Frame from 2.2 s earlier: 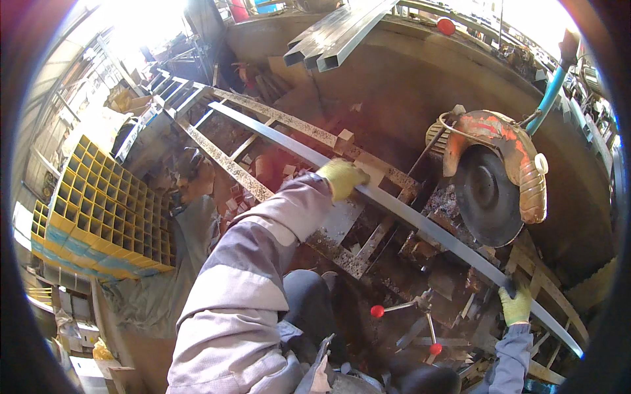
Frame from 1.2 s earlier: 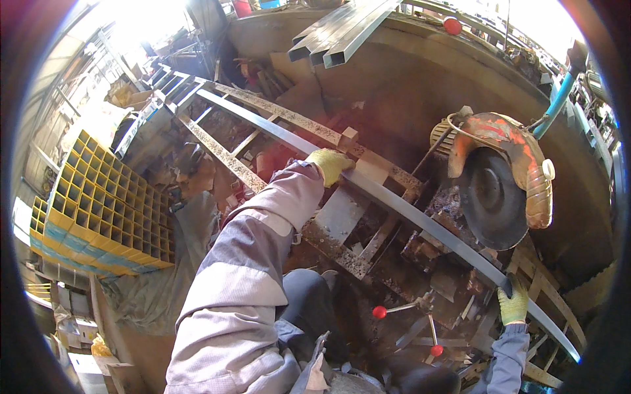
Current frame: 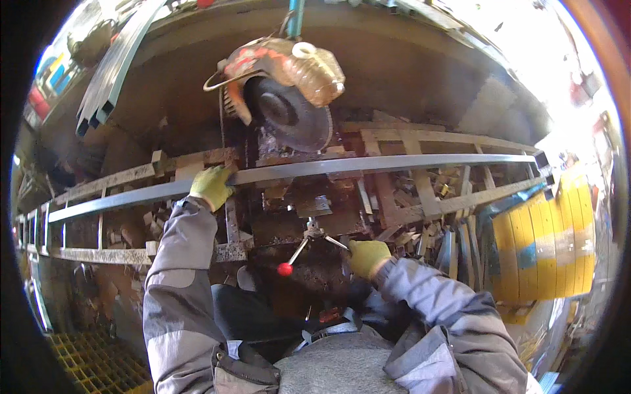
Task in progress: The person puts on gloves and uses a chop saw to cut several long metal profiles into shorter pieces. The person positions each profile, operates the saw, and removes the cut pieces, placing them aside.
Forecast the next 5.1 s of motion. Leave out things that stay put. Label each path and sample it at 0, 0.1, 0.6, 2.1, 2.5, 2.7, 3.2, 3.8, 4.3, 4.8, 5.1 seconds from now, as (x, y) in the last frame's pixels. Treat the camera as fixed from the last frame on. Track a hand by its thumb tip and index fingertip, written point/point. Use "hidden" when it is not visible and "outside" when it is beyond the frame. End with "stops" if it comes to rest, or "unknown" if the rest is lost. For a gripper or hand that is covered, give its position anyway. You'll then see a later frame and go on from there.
long square metal tube: (266, 173) (267, 173) (264, 173) (256, 178) (254, 178) (255, 178) (257, 179) (253, 183) (252, 178) stops
orange chop saw with blue handle: (286, 89) (286, 89) (286, 89) (286, 89) (283, 82) (286, 82) (286, 83) (310, 108) (301, 114) stops
left hand: (233, 190)/(233, 172) (233, 188)/(233, 171) (230, 189)/(228, 173) (244, 182)/(233, 169) (240, 173)/(236, 165) (241, 172)/(237, 164) (240, 175)/(235, 164) (232, 191)/(225, 179) (232, 187)/(224, 176) stops
right hand: (343, 257)/(353, 257) (335, 255)/(342, 254) (285, 265)/(276, 273) (396, 44)/(381, 39) outside unknown

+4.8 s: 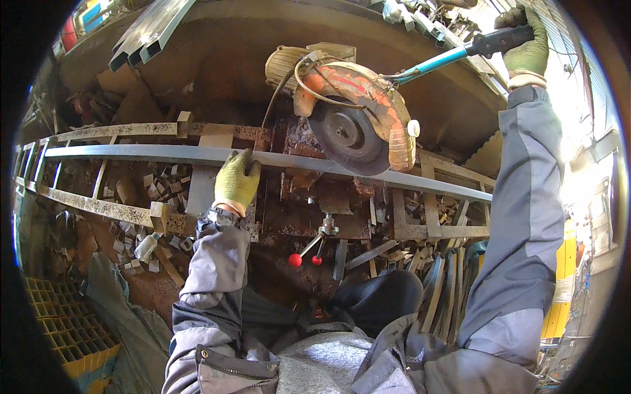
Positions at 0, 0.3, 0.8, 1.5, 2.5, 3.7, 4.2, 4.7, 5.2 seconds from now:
long square metal tube: (276, 160) (277, 159) (277, 158) (277, 157) (275, 155) (273, 152) (272, 152) (272, 152) (257, 150)
left hand: (254, 163)/(248, 151) (253, 162)/(248, 150) (252, 161)/(247, 149) (250, 158)/(246, 148) (249, 158)/(243, 146) (247, 155)/(244, 145) (245, 154)/(242, 145) (245, 155)/(241, 145) (271, 171)/(271, 159)
right hand: (533, 9)/(521, 11) (532, 9)/(520, 12) (529, 16)/(519, 12) (531, 25)/(523, 22) (537, 41)/(527, 36) (548, 79)/(535, 69) (547, 84)/(535, 77) stops

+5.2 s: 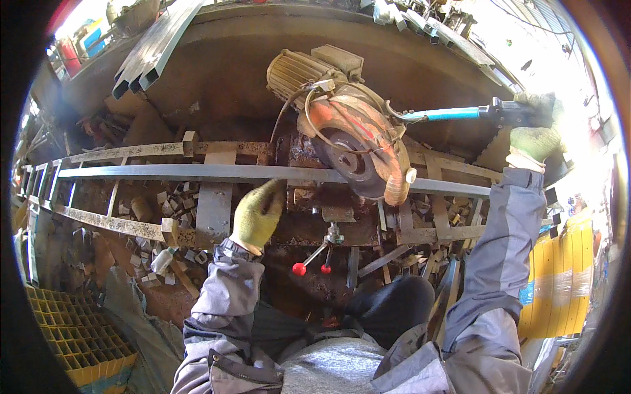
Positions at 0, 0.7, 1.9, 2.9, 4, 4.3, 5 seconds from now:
long square metal tube: (280, 172) (280, 172) (280, 172) (280, 172) (254, 176) (257, 171) (233, 203)
orange chop saw with blue handle: (355, 133) (353, 135) (349, 96) (338, 100) stops
vise handle with red knobs: (323, 248) (323, 248) (328, 255) (324, 241) (327, 255) (320, 260) (307, 270)
left hand: (280, 196)/(279, 184) (289, 203)/(291, 189) (329, 254)/(328, 249) (316, 261)/(305, 262) (247, 175)/(251, 180) (245, 172)/(248, 177) (174, 189)/(183, 182)
right hand: (557, 104)/(545, 90) (562, 141)/(547, 135) outside (330, 256)/(334, 255) (322, 289)/(312, 276) (313, 278)/(306, 263) (275, 212)/(272, 195)

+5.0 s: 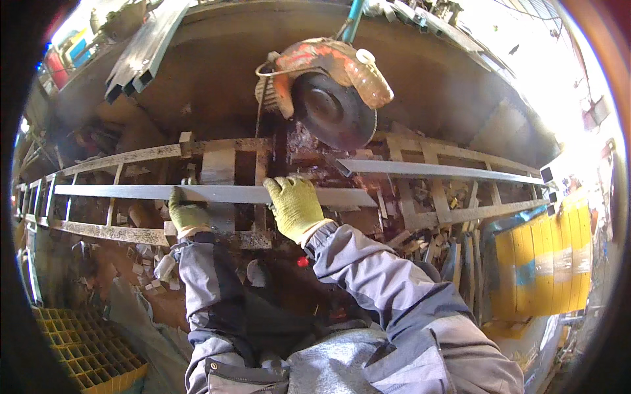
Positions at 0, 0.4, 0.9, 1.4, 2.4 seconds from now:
long square metal tube: (232, 194) (215, 199) (212, 214) (116, 213) hidden
left hand: (172, 187)/(180, 180) (153, 200)/(156, 183) (159, 227)/(159, 194) (173, 284)/(162, 207) unknown
right hand: (274, 200)/(270, 183) (287, 211)/(278, 185) (307, 223)/(308, 193) (317, 223)/(324, 195) (243, 227)/(241, 174)

